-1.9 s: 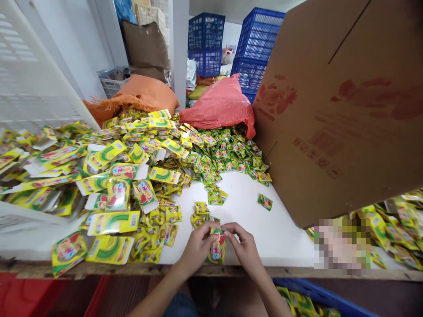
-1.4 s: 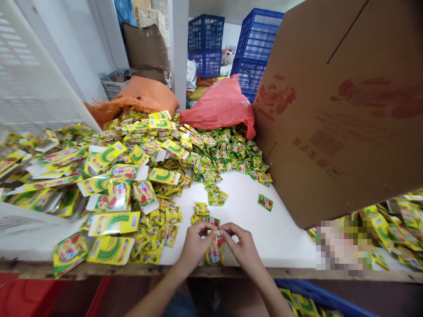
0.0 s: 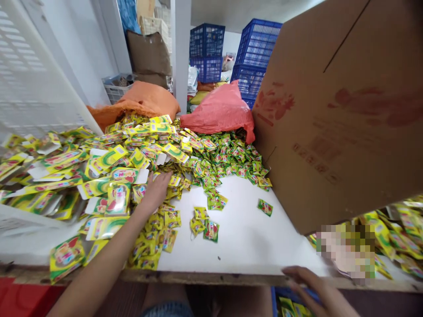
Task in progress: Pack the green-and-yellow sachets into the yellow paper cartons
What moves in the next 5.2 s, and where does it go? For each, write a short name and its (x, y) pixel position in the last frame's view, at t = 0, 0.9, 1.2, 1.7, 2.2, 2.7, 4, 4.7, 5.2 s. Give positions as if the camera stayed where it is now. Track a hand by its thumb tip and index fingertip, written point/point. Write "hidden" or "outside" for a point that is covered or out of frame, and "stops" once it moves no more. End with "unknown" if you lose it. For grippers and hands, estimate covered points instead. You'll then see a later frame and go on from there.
yellow paper carton: (167, 180) (188, 223) (188, 222) (191, 228) (190, 236) (191, 238) (196, 252) (196, 251) (220, 253)
bunch of green sachets: (211, 231) (209, 212) (206, 208) (221, 206) (199, 210) (195, 221) hidden hidden hidden
left hand: (166, 186)/(174, 173) (199, 213)/(200, 212) (196, 210)/(198, 206) (200, 220)/(204, 216) (207, 232)/(205, 233) (208, 233)/(208, 228) (198, 235)/(197, 232) (199, 232)/(199, 233) (198, 243)/(196, 227)

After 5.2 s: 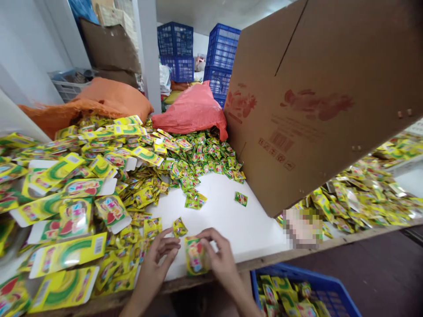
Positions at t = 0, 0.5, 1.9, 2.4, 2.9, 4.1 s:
yellow paper carton: (112, 212) (112, 212) (112, 212) (112, 212) (112, 212) (162, 266)
left hand: (176, 249)/(174, 232) (179, 247)/(181, 242) (181, 248)/(181, 243) (179, 249)/(180, 244) (176, 249)/(178, 242) (159, 254)/(175, 246)
right hand: (205, 238)/(200, 240) (309, 268)/(305, 266) (309, 235)/(302, 227) (311, 234)/(314, 229) (208, 229)/(202, 224) (171, 248)/(162, 243)

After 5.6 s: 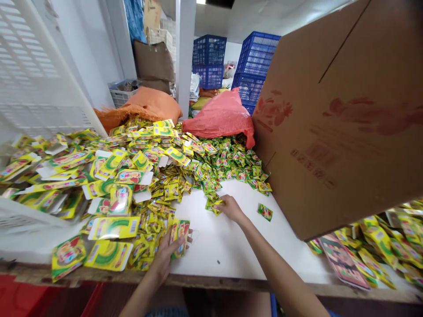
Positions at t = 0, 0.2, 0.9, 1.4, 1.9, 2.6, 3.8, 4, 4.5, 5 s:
yellow paper carton: (179, 238) (179, 238) (192, 248) (197, 254) stops
bunch of green-and-yellow sachets: (214, 205) (213, 208) (222, 225) (210, 222) (208, 224) (204, 231) (204, 232) (204, 232) (205, 232) (202, 237)
left hand: (185, 234)/(186, 229) (185, 235)/(186, 228) (202, 240)/(204, 237) (207, 248)/(207, 248) (207, 250)/(206, 249) (210, 252)/(208, 258) (210, 251)/(209, 248) (210, 252)/(209, 250) (210, 253)/(211, 251) (209, 254)/(213, 252)
right hand: (215, 207)/(217, 206) (211, 212)/(211, 207) (218, 224)/(218, 221) (209, 224)/(210, 222) (207, 229)/(209, 226) (202, 237)/(201, 223) (210, 232)/(205, 222) (209, 224)/(208, 226) (210, 221)/(212, 229) (203, 235)/(206, 238)

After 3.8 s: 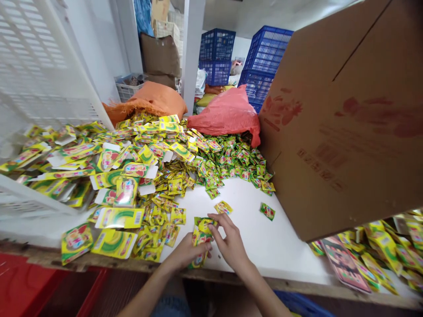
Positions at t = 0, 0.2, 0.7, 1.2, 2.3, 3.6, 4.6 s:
left hand: (212, 245)/(211, 242) (212, 246)/(210, 244) (212, 247)/(212, 245) (211, 248)/(214, 246) (202, 234)/(195, 221) (207, 230)/(210, 231) (126, 228)/(118, 207)
right hand: (213, 226)/(208, 217) (212, 219)/(211, 221) (213, 217)/(214, 224) (206, 229)/(208, 232) (213, 233)/(215, 225) (213, 231)/(213, 232) unknown

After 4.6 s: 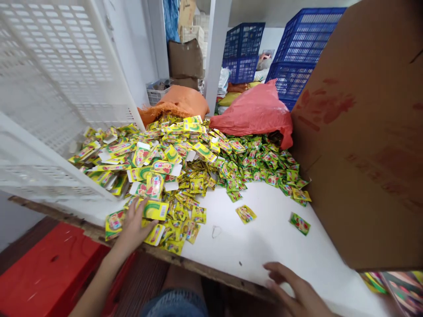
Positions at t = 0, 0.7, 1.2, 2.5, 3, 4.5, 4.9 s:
yellow paper carton: (151, 210) (173, 214) (206, 229) (218, 240) (216, 238) (233, 254) (232, 254)
yellow paper carton: (154, 186) (149, 199) (159, 201) stops
green sachet: (299, 224) (299, 224) (299, 224) (302, 217) (301, 228) (245, 234) (239, 238)
yellow sachet: (246, 214) (246, 214) (246, 214) (295, 223) (288, 231) (239, 236) (234, 239)
left hand: (153, 219)/(147, 199) (152, 222)/(149, 208) (211, 236)/(212, 229) (224, 248)/(223, 245) (222, 243)/(221, 237) (247, 259)/(242, 259) (244, 256)/(243, 260)

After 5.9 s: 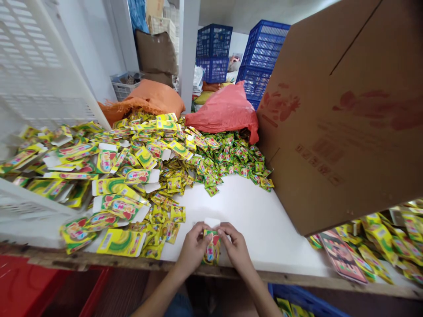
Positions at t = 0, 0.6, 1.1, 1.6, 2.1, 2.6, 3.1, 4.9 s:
yellow paper carton: (141, 176) (141, 176) (141, 176) (144, 177) (181, 209) (175, 206) (185, 209) (189, 208)
bunch of yellow sachets: hidden hidden hidden hidden hidden (198, 193) (236, 198) (211, 180)
left hand: (213, 235)/(213, 232) (211, 230)/(213, 229) (209, 237)/(213, 230) (146, 182)/(146, 167) (189, 212)/(175, 196) (186, 214)/(174, 198) (193, 217)/(183, 200) (190, 210)/(188, 202)

